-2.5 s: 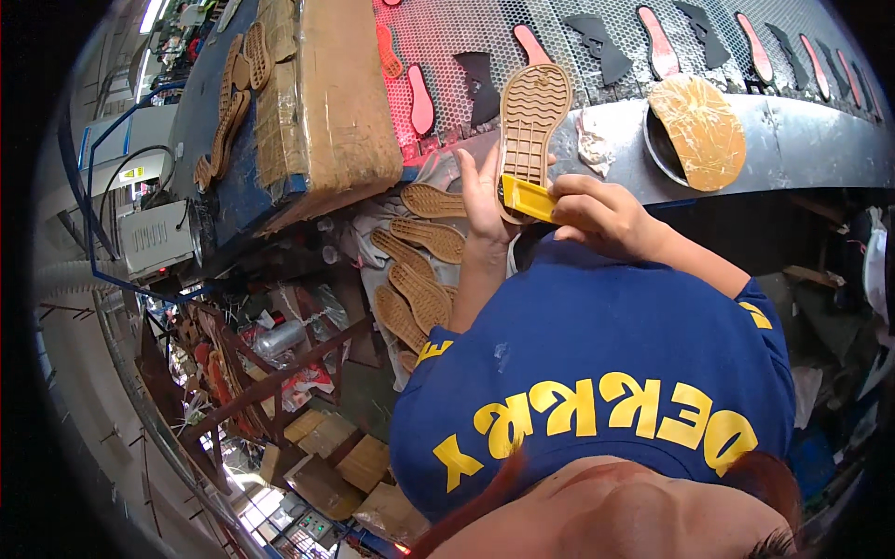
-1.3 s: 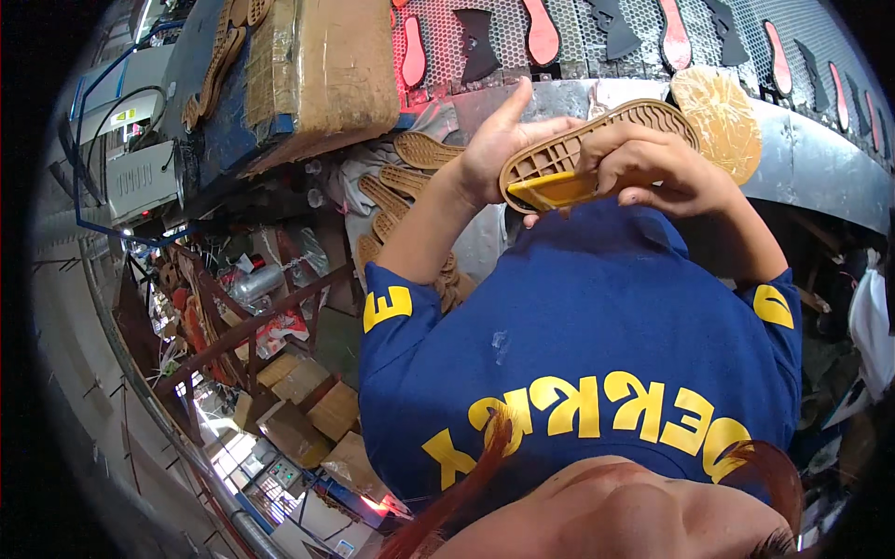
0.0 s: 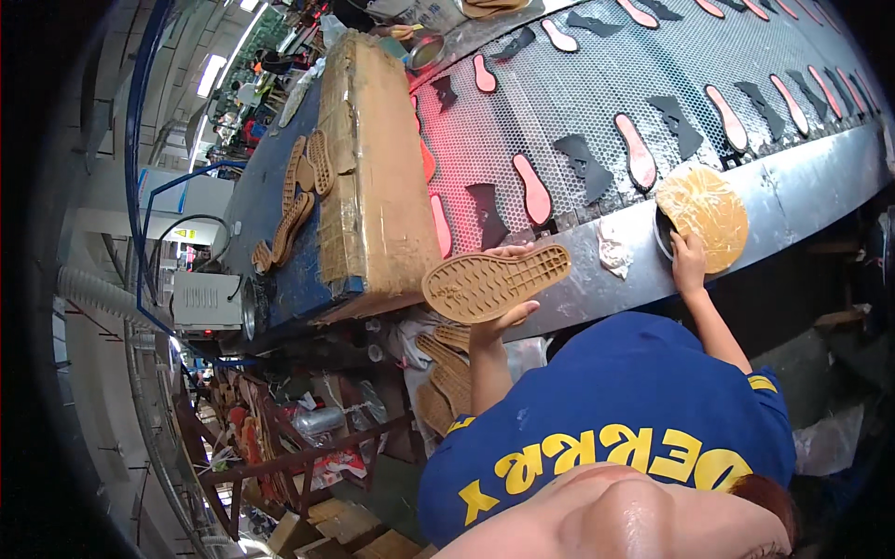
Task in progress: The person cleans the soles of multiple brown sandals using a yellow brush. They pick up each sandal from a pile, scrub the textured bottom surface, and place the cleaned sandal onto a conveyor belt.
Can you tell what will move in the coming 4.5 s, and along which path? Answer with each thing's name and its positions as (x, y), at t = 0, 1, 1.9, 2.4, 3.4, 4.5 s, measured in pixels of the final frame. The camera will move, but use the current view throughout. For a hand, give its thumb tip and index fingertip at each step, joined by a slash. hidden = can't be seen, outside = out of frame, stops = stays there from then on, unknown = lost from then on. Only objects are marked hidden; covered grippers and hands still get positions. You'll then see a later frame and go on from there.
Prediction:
brown rubber sandal sole: (495, 282) (503, 284) (517, 287) (521, 264) (543, 273) (548, 275)
yellow brush: (675, 240) (621, 235) (563, 262) (528, 285) (520, 318) (529, 322)
left hand: (538, 304)/(502, 248) (537, 347)/(435, 294) (561, 324)/(526, 253) (487, 305)/(477, 264) (558, 301)/(513, 241) (526, 286)/(519, 235)
right hand: (675, 245)/(674, 235) (655, 298)/(649, 242) (592, 326)/(591, 273) (551, 352)/(546, 304) (556, 373)/(541, 328) (573, 352)/(560, 326)

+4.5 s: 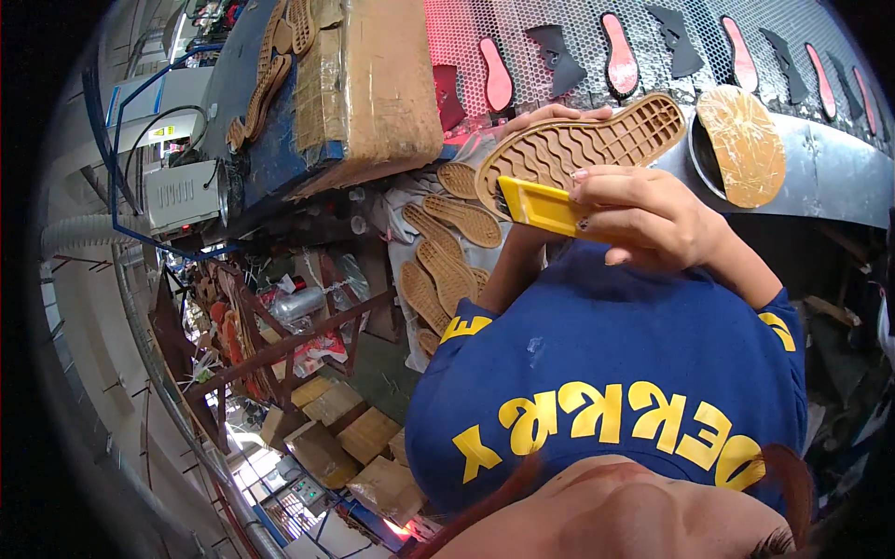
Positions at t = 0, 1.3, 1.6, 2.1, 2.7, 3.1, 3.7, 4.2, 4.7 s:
brown rubber sandal sole: (580, 154) (547, 134) (557, 131) (548, 142) (542, 143) (509, 148) (433, 204) (412, 179) (446, 164)
yellow brush: (543, 207) (545, 137) (544, 151) (551, 141) (562, 154) (595, 134) (542, 153) stops
crumpled white rag: hidden hidden hidden hidden hidden hidden (629, 150) (623, 136) (598, 149)
left hand: (552, 162)/(547, 98) (508, 80)/(564, 60) (515, 78)/(577, 66) (511, 82)/(568, 71) (505, 91)/(560, 80) (460, 120)/(495, 102) (446, 205)/(394, 211) (439, 201)/(372, 189) (509, 194)/(397, 167)
right hand: (601, 258)/(592, 222) (578, 150)/(566, 136) (581, 151)/(556, 136) (579, 165)/(567, 157) (586, 160)/(564, 139) (595, 136)/(593, 134) (626, 134)/(629, 117) (614, 125)/(616, 124) (595, 134)/(582, 125)

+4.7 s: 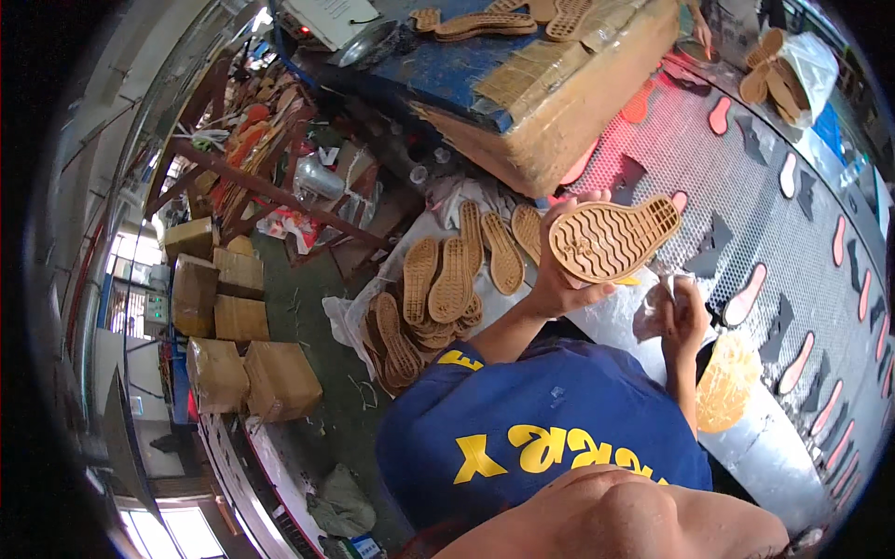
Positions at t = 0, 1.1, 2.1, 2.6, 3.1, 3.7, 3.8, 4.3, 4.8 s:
brown rubber sandal sole: (613, 238) (637, 280) (649, 102) (648, 120) stops
yellow brush: (628, 281) (628, 281) (628, 281) (628, 281) (614, 281) (623, 287) (626, 286) (683, 319) (735, 349)
crumpled white rag: (654, 307) (668, 300) (656, 335) stops
brown rubber sandal sole: (502, 253) (502, 253) (502, 253) (502, 253) (502, 253) (505, 247) (506, 250) (516, 249) (561, 258)
left hand: (612, 288)/(572, 199) (627, 358)/(584, 272) (636, 116)/(633, 104) (544, 279)/(540, 276) (556, 277)/(526, 268) (535, 284)/(499, 261) (537, 287)/(503, 265) (531, 275)/(510, 265) (570, 260)/(563, 250)
right hand: (667, 299)/(667, 287) (662, 310)/(667, 288) (656, 370)/(672, 351) (651, 322)/(656, 302) (631, 296)/(632, 288) (634, 298)/(639, 294) (642, 293)/(648, 292) (694, 318)/(696, 317) (729, 349)/(739, 341)

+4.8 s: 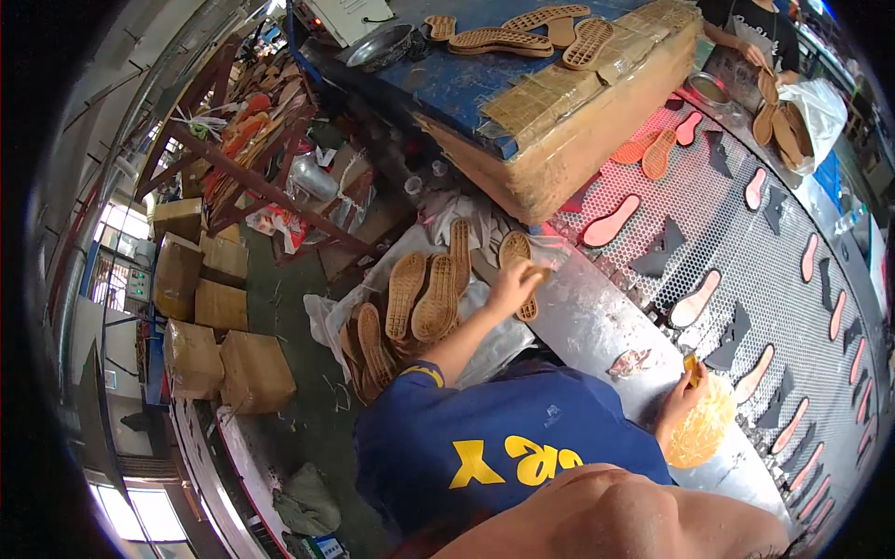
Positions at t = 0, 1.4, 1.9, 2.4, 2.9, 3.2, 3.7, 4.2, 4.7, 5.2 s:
yellow brush: (692, 370) (680, 388) (671, 405) (666, 396) (666, 396) (688, 377) (719, 333) (720, 322) (692, 323) (643, 333)
brown rubber sandal sole: (529, 273) (598, 309) (631, 301) (638, 302) (643, 312) (663, 319) (696, 331) (702, 331) (695, 330) (674, 312)
left hand: (540, 276)/(535, 266) (567, 326)/(583, 314) (591, 283)/(604, 281) (592, 279)/(606, 275) (598, 291)/(615, 286) (610, 291)/(631, 300) (624, 304)/(652, 313) (629, 310)/(653, 318) (627, 303)/(656, 318) (619, 275)/(650, 292)
right hand: (690, 372)/(701, 364) (669, 404)/(676, 395) (665, 410)/(672, 405) (661, 399)/(666, 397) (666, 400)/(670, 398) (691, 394)/(690, 387) (692, 351)/(708, 349) (685, 344)/(705, 340) (669, 353)/(683, 347) (620, 368)/(636, 361)

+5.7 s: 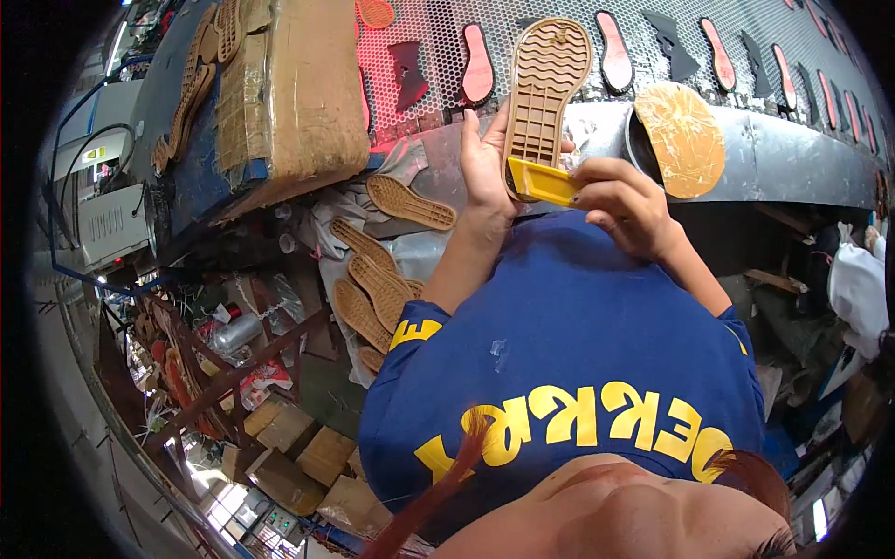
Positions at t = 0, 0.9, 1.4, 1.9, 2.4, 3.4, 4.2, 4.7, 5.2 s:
yellow brush: (544, 182) (596, 81) (552, 162) (545, 186) (563, 199) (688, 137) (646, 140) (622, 127) hidden
brown rubber sandal sole: (543, 106) (563, 131) (546, 117) (550, 118) (591, 141) (505, 107) (450, 160) (485, 166) (492, 175)
left hand: (460, 107)/(533, 89) (471, 126)/(552, 110) (458, 117)/(528, 93) (467, 108)/(543, 96) (507, 99)/(588, 115) (465, 128)/(509, 100) (492, 184)/(413, 118) (528, 211)/(523, 127) (536, 239)/(537, 144)
right hand: (584, 217)/(584, 195) (618, 114)/(624, 103) (579, 202)/(588, 181) (582, 221)/(586, 201) (623, 214)/(620, 202) (705, 148)/(701, 138) (668, 145)/(666, 138) (639, 173)/(639, 138) unknown

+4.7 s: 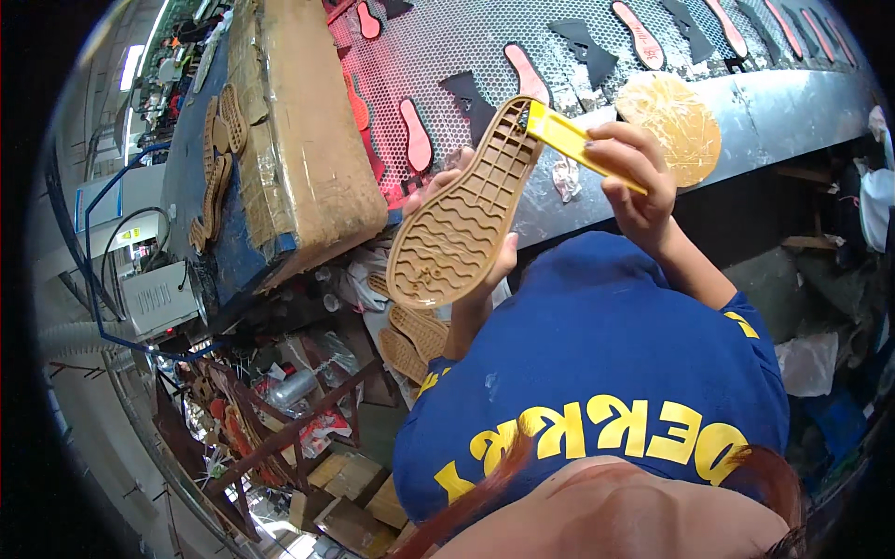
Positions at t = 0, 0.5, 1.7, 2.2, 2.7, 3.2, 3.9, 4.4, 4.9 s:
yellow brush: (573, 141) hidden (495, 212) (476, 231) (475, 241) (478, 252) (506, 132) (464, 137) (466, 145)
brown rubber sandal sole: (467, 210) (472, 216) (474, 192) (488, 178) (494, 182) (510, 185) (445, 181) (467, 197) (466, 202)
left hand: (517, 241)/(491, 166) (528, 265)/(504, 179) (424, 207)/(449, 161) (449, 158)/(463, 136) (482, 197)/(465, 150) (505, 174)/(495, 143) (387, 172)/(442, 126) (410, 171)/(470, 135) (409, 171)/(466, 138)

